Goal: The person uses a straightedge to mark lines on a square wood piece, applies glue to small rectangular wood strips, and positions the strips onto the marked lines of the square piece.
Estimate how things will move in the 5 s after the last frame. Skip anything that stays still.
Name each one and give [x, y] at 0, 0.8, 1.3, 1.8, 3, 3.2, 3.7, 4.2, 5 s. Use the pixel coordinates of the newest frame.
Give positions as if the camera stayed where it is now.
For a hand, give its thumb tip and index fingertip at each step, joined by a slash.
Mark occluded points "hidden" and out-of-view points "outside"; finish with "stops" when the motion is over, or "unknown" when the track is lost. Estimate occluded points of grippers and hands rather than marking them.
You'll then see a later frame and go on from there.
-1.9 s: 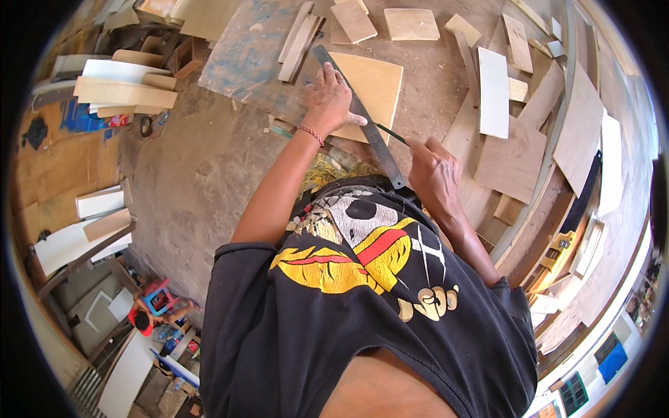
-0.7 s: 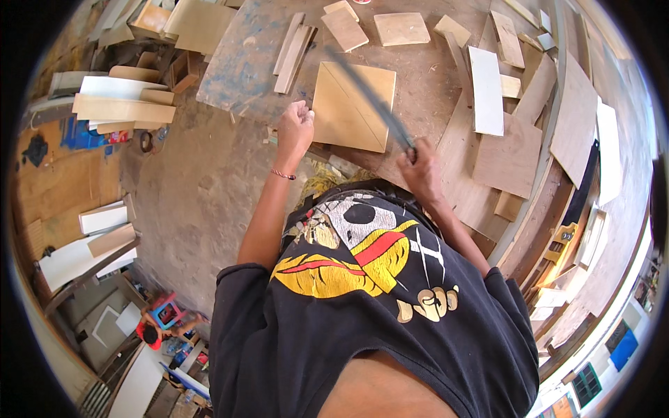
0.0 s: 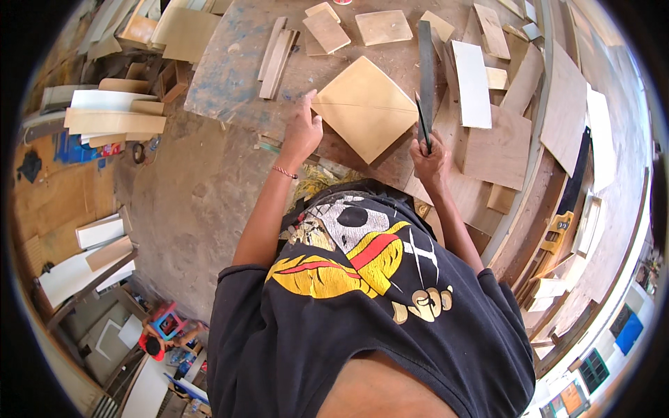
metal ruler: [425, 84] [367, 116] [367, 118] [367, 118] [368, 120] [369, 120] [369, 120] [370, 119] [375, 128]
green pencil: [422, 121] [376, 172] [381, 170] [382, 170] [385, 172] [387, 171] [388, 171] [388, 169] [405, 110]
left hand: [316, 116]/[312, 94] [342, 109]/[324, 91] [353, 97]/[329, 70] [354, 97]/[330, 68] [355, 95]/[328, 68] [355, 95]/[329, 68] [354, 94]/[328, 69] [355, 95]/[338, 76] [368, 120]/[340, 77]
right hand: [417, 141]/[426, 152] [401, 180]/[410, 182] [396, 183]/[410, 183] [397, 184]/[408, 182] [397, 186]/[410, 187] [399, 185]/[411, 187] [401, 185]/[411, 187] [401, 185]/[411, 186] [419, 128]/[423, 134]

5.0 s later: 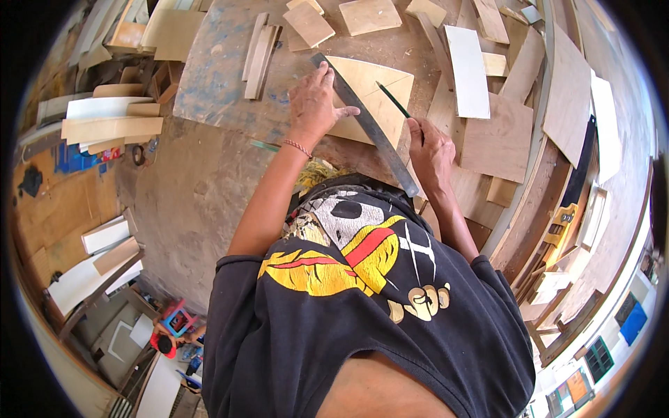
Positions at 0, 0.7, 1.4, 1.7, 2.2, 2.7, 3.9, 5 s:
metal ruler: [367, 121] [366, 120] [350, 97] [350, 96] [368, 121] stops
green pencil: [396, 102] [366, 97] [343, 71] [341, 66] [365, 89] [363, 87] [395, 133] [412, 158]
right hand: [412, 121]/[416, 127] [383, 118]/[376, 102] [360, 92]/[355, 84] [356, 84]/[351, 77] [383, 103]/[379, 101] [382, 102]/[376, 97] [416, 153]/[406, 140] [430, 178]/[421, 164]

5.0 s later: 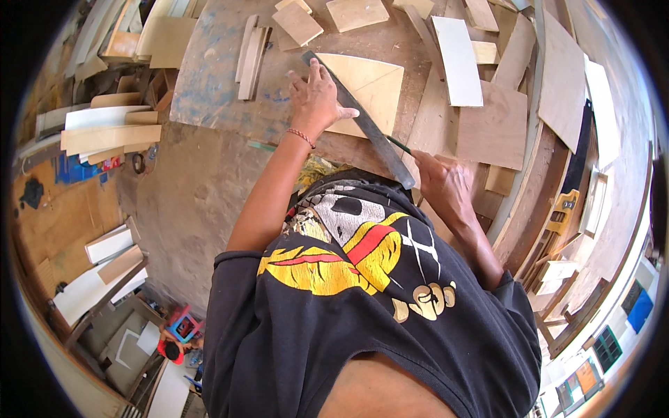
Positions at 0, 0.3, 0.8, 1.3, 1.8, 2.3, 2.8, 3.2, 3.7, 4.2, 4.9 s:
metal ruler: [362, 119] [360, 118] [361, 118] [359, 117] [361, 117] [361, 117] [362, 118] [361, 117] [361, 119] [347, 101] [436, 35]
green pencil: [406, 149] [409, 156] [410, 156] [388, 126] [385, 107] [364, 95] [365, 95] [353, 77] [329, 53] [355, 119] [445, 50]
left hand: [353, 113]/[317, 67] [352, 113]/[316, 66] [352, 113]/[317, 66] [352, 114]/[317, 66] [352, 113]/[318, 67] [353, 114]/[318, 68] [353, 114]/[319, 68] [351, 114]/[318, 67] [351, 114]/[318, 67] [317, 97]/[301, 78] [303, 111]/[301, 100]
right hand: [425, 168]/[416, 154] [426, 173]/[421, 164] [427, 175]/[420, 163] [406, 149]/[398, 136] [408, 130]/[403, 118] [385, 112]/[378, 100] [384, 110]/[378, 104] [372, 88]/[367, 85] [343, 56]/[342, 59] [370, 138]/[386, 126] [447, 72]/[456, 72]

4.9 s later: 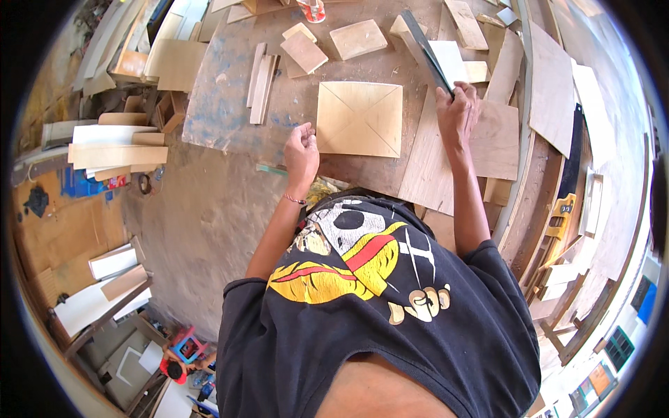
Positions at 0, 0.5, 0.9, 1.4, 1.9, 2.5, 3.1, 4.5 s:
metal ruler: [431, 59] [441, 72] stops
green pencil: [439, 73] [423, 114] [437, 131] [432, 145] [436, 134] [434, 105] stops
narrow wood strip: [260, 89] [260, 89] [260, 89] [260, 89] [260, 89] [261, 76] [332, 77] [380, 66]
left hand: [310, 136]/[308, 125] [309, 126]/[312, 118] [320, 120]/[324, 114] [331, 108]/[333, 107] [331, 113]/[332, 107] [273, 96]/[266, 90] [313, 85]/[323, 81] [343, 103]/[344, 77]
right hand: [442, 93]/[450, 92] [404, 137]/[408, 145] [410, 145]/[414, 158] [403, 150]/[401, 155] [427, 147]/[434, 152] [298, 96]/[304, 94] [370, 83]/[376, 75] [406, 92]/[403, 81]

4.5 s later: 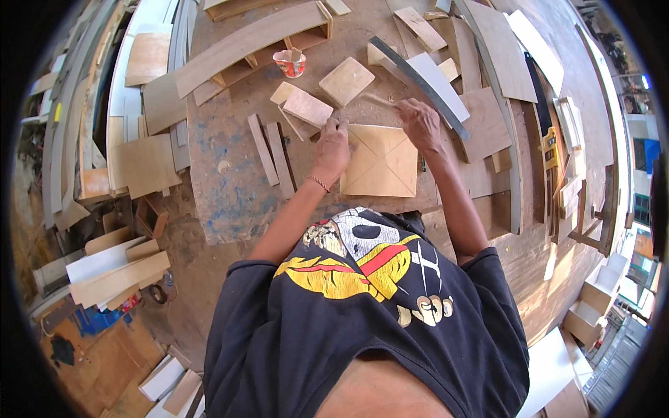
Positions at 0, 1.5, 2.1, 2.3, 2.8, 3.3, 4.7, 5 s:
narrow wood strip: [380, 101] [376, 131] [376, 131] [376, 132] [375, 132] [371, 133] [376, 131] [377, 132]
narrow wood strip: [280, 160] [280, 160] [280, 160] [280, 160] [280, 160] [275, 146] [339, 174] [340, 173]
left hand: [354, 145]/[344, 121] [330, 141]/[332, 133] [333, 144]/[335, 135] [332, 144]/[334, 135] [310, 144]/[303, 139] [282, 156]/[274, 157] [338, 170]/[331, 169] [339, 170]/[333, 170]
right hand: [403, 114]/[396, 106] [411, 133]/[412, 122] [413, 135]/[416, 122] [412, 134]/[415, 122] [419, 131]/[421, 119] [410, 126]/[412, 118] [412, 147]/[420, 134] [411, 147]/[420, 134]

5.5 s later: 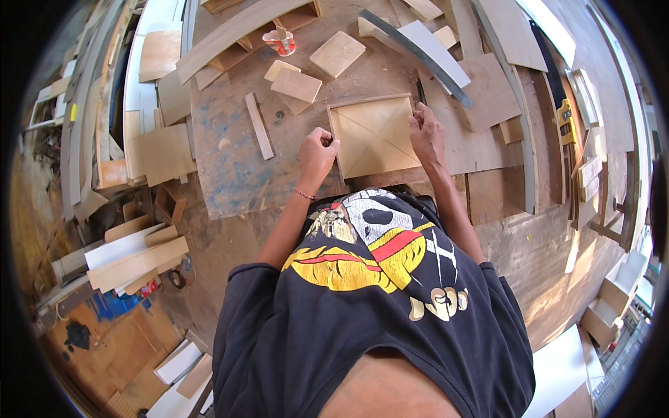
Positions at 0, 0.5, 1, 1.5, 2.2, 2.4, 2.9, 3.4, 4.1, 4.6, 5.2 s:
narrow wood strip: [335, 144] [335, 143] [319, 148] [377, 178] stops
right hand: [411, 117]/[420, 104] [412, 119]/[419, 107] [400, 123]/[406, 106] [412, 176]/[409, 169] [420, 170]/[419, 166] [421, 170]/[421, 163] [419, 169]/[420, 161] [419, 170]/[420, 160] [427, 136]/[428, 128] [408, 91]/[402, 81] [405, 92]/[404, 90]

